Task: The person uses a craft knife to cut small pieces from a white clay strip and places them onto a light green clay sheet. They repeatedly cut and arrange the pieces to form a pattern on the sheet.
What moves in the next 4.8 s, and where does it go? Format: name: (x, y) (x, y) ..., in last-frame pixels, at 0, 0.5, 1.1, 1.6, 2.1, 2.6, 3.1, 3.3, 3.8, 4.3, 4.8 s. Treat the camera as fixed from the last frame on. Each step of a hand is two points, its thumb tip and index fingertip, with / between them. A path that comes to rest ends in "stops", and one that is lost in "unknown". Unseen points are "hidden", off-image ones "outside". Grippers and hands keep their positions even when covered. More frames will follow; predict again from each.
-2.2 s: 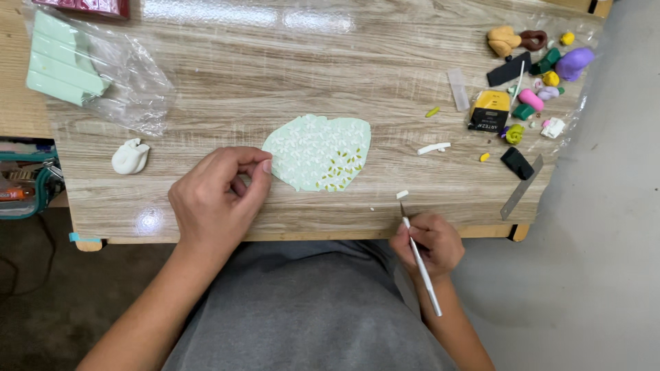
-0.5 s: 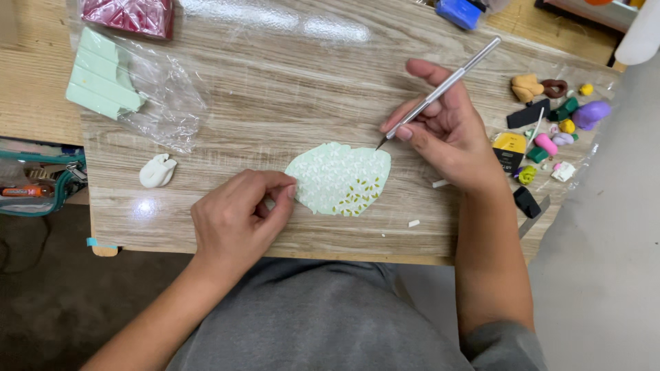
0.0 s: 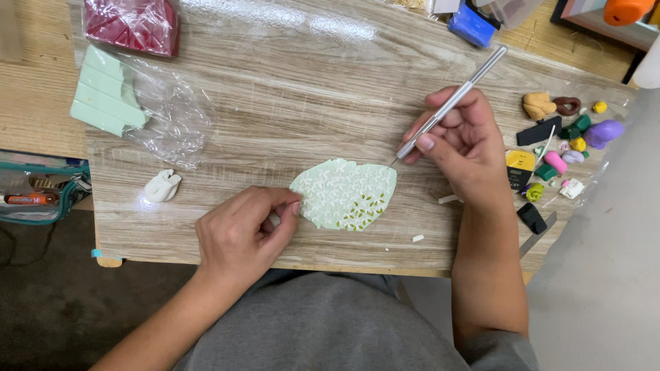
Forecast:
silver craft knife: (451, 103) (438, 106) (436, 109) (491, 259) (426, 302) (416, 300) (410, 296) (414, 309) (351, 192) (330, 134) (333, 133)
left hand: (288, 200)/(294, 201) (287, 197)/(294, 201) (288, 198)/(294, 201) (294, 208)/(297, 206) (296, 209)/(296, 208) (296, 208)/(296, 207) (305, 228)/(310, 226) (375, 294)/(379, 290) (373, 212)/(367, 205) (371, 163)/(354, 148) (373, 156)/(358, 144)
right hand: (420, 139)/(430, 107) (409, 137)/(422, 116) (407, 138)/(420, 119) (468, 243)/(468, 218) (411, 262)/(419, 278) (412, 261)/(413, 276) (408, 259)/(409, 273) (396, 273)/(405, 280) (392, 285)/(409, 261) (451, 204)/(424, 195) (442, 189)/(416, 190)

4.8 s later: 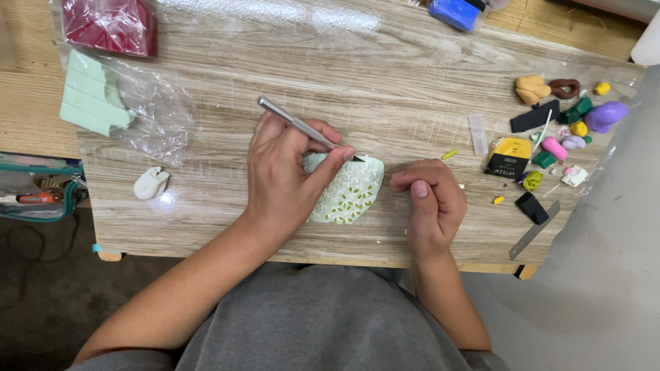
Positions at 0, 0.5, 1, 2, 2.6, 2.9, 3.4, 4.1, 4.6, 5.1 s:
silver craft knife: (308, 129) (309, 129) (312, 164) (418, 302) (408, 290) (406, 289) (413, 286) (386, 250) (418, 290) (410, 291)
left hand: (351, 150)/(334, 138) (351, 147)/(333, 138) (359, 186)/(343, 178) (286, 239)/(289, 240) (289, 241)/(296, 238) (289, 239)/(295, 236) stops
right hand: (421, 181)/(398, 184) (420, 182)/(396, 183) (396, 220)/(401, 206) (408, 266)/(419, 281) (404, 253)/(407, 271) (403, 253)/(405, 269) (402, 251)/(411, 263) (378, 235)/(384, 246) (407, 256)/(422, 265) (402, 254)/(406, 267)

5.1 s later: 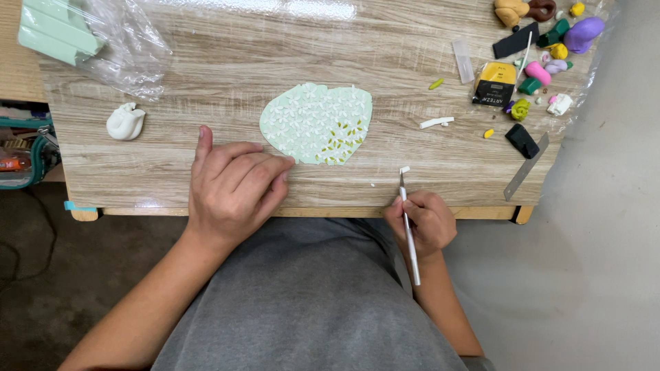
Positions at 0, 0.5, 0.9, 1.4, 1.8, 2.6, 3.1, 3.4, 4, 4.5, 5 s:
silver craft knife: (409, 232) (419, 230) (438, 161) (434, 143) (433, 143) (417, 236) (411, 231) (401, 228) (463, 106) (415, 48) (422, 61)
right hand: (397, 195)/(402, 208) (400, 194)/(408, 204) (428, 162)/(442, 145) (415, 146)/(427, 141) (413, 144)/(426, 143) (402, 200)/(410, 212) (400, 196)/(406, 210) (395, 194)/(398, 207) (403, 117)/(403, 110) (386, 93)/(399, 50) (388, 101)/(407, 67)

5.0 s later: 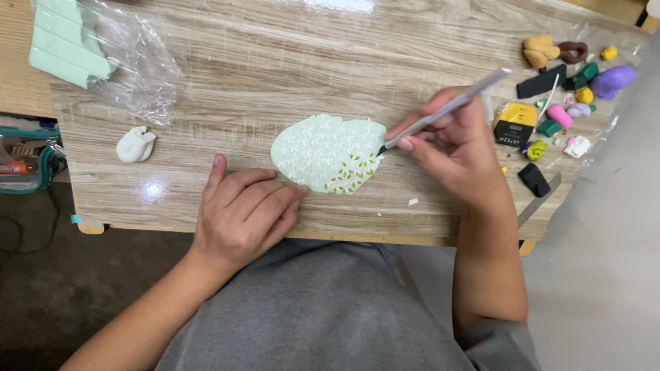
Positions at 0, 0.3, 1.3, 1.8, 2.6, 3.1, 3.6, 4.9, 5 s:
silver craft knife: (443, 110) (471, 235) (416, 266) (410, 264) (381, 279) (321, 177) (326, 151) (374, 262) (393, 278)
left hand: (299, 194)/(295, 192) (297, 195)/(296, 194) (296, 193)/(299, 195) (298, 194)/(300, 196) (374, 232)/(376, 220) (356, 185)/(352, 169) (351, 159)/(360, 149) (382, 244)/(402, 238) (384, 249)/(408, 241)
right hand: (404, 144)/(427, 115) (431, 208)/(459, 212) (408, 227)/(415, 246) (406, 226)/(411, 243) (363, 262)/(373, 254) (376, 244)/(390, 228) (377, 236)/(367, 231) (368, 260)/(380, 263) (375, 277)/(384, 279)

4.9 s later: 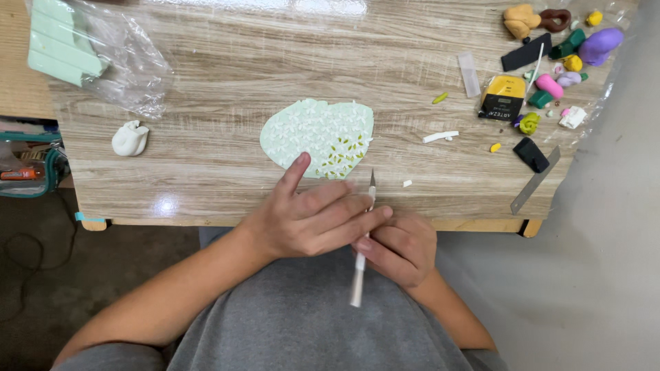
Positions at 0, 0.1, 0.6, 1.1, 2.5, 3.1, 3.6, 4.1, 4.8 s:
silver craft knife: (364, 239) (385, 256) (413, 248) (412, 249) (371, 227) (347, 208) (346, 197) (344, 197) (407, 235)
left hand: (368, 218)/(387, 210) (369, 222)/(392, 212) (349, 212)/(354, 205) (349, 211)/(352, 201) (366, 256)/(385, 259) (343, 226)/(348, 241) (342, 214)/(349, 226) (339, 213)/(347, 227) (337, 253)/(328, 240)
right hand: (359, 240)/(373, 243) (366, 256)/(375, 256) (402, 212)/(412, 226) (406, 215)/(409, 226) (364, 195)/(367, 200) (348, 172)/(351, 179) (345, 168)/(345, 172) (345, 168)/(344, 171) (394, 199)/(413, 203)

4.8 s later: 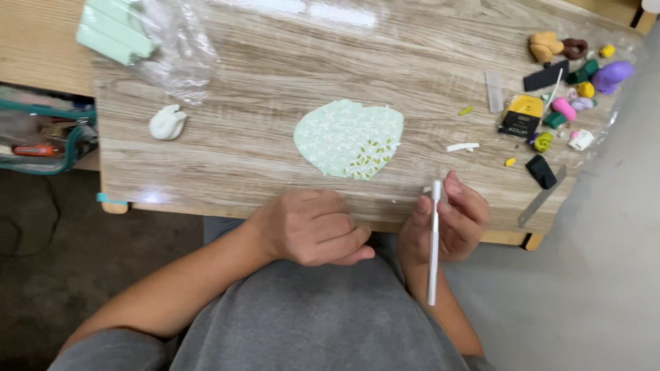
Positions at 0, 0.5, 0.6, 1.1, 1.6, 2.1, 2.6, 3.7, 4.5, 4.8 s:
silver craft knife: (434, 237) (436, 233) (439, 233) (495, 190) (490, 133) (512, 217) (578, 200) (510, 250) stops
lime green clay lump: (542, 141) (542, 141) (542, 141) (542, 141) (542, 141) (542, 141) (552, 155) (498, 189) stops
left hand: (374, 249)/(362, 236) (293, 215)/(283, 212) (290, 202)/(281, 204) (302, 187)/(293, 197) (316, 184)/(306, 190) (476, 197)/(451, 192) (536, 200)/(515, 198) (512, 201)/(506, 190) (516, 190)/(510, 180) (511, 195)/(509, 184)
right hand: (425, 201)/(441, 207) (433, 205)/(444, 216) (438, 206)/(448, 216) (494, 146)/(486, 140) (480, 102)/(483, 106) (507, 182)/(502, 176) (576, 160)/(590, 154) (493, 224)/(502, 229) (495, 222)/(503, 227) (499, 221)/(501, 230)

